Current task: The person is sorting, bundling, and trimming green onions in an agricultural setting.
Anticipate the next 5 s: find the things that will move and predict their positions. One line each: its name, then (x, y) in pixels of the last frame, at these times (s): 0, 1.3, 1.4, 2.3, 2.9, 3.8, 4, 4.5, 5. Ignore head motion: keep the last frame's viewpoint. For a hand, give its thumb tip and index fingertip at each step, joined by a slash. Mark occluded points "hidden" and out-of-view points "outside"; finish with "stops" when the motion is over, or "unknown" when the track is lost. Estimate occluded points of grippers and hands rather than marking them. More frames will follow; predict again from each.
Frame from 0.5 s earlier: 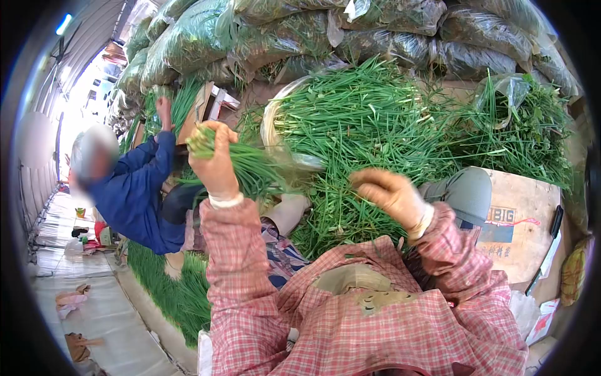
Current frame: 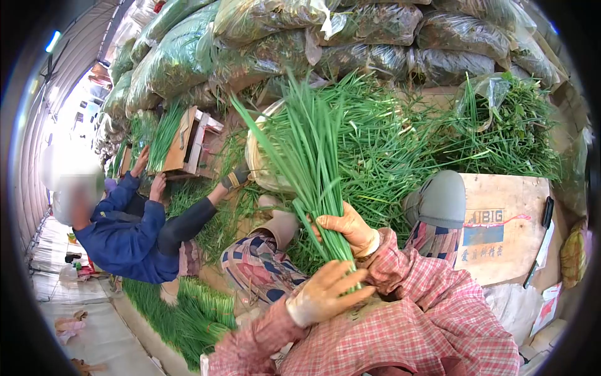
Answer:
sorted bunch of green onions: (316, 179) (296, 205) (290, 205) (266, 204) (258, 188) (296, 163) (333, 145) (435, 121) (527, 260)
left hand: (353, 295)/(360, 271) (322, 276)/(334, 259) (319, 276)/(332, 258) (307, 239)/(300, 233) (296, 238)/(283, 232) (309, 240)/(293, 232) (302, 237)/(291, 225) (353, 127)/(377, 106) (506, 204)/(541, 188)
right hand: (319, 220)/(309, 204) (309, 209)/(311, 192) (309, 211)/(313, 200) (311, 266)/(308, 234) (336, 235)/(335, 217) (458, 94)/(453, 89) (320, 241)/(301, 219) (443, 250)/(527, 136) (524, 253)/(543, 229)

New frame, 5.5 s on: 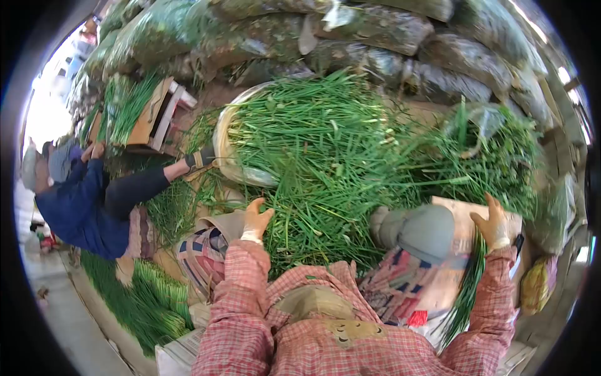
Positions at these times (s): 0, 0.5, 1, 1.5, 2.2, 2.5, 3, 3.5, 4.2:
handful of unsorted green onions: hidden hidden hidden hidden hidden hidden (264, 147) (276, 168) (279, 183)
left hand: (272, 209)/(263, 198) (307, 204)/(287, 194) (323, 266)/(319, 238) (239, 168)/(230, 173) (236, 181)/(235, 179) (234, 179)/(233, 180) (232, 181)/(231, 182) (253, 177)/(253, 174) (244, 197)/(244, 190)
right hand: (472, 217)/(485, 194) (324, 218)/(316, 189) (299, 201)/(292, 188) (343, 179)/(347, 175) (252, 156)/(246, 146) (246, 178)/(239, 150) (262, 159)/(262, 140) (260, 189)/(254, 176) (252, 202)/(245, 191)

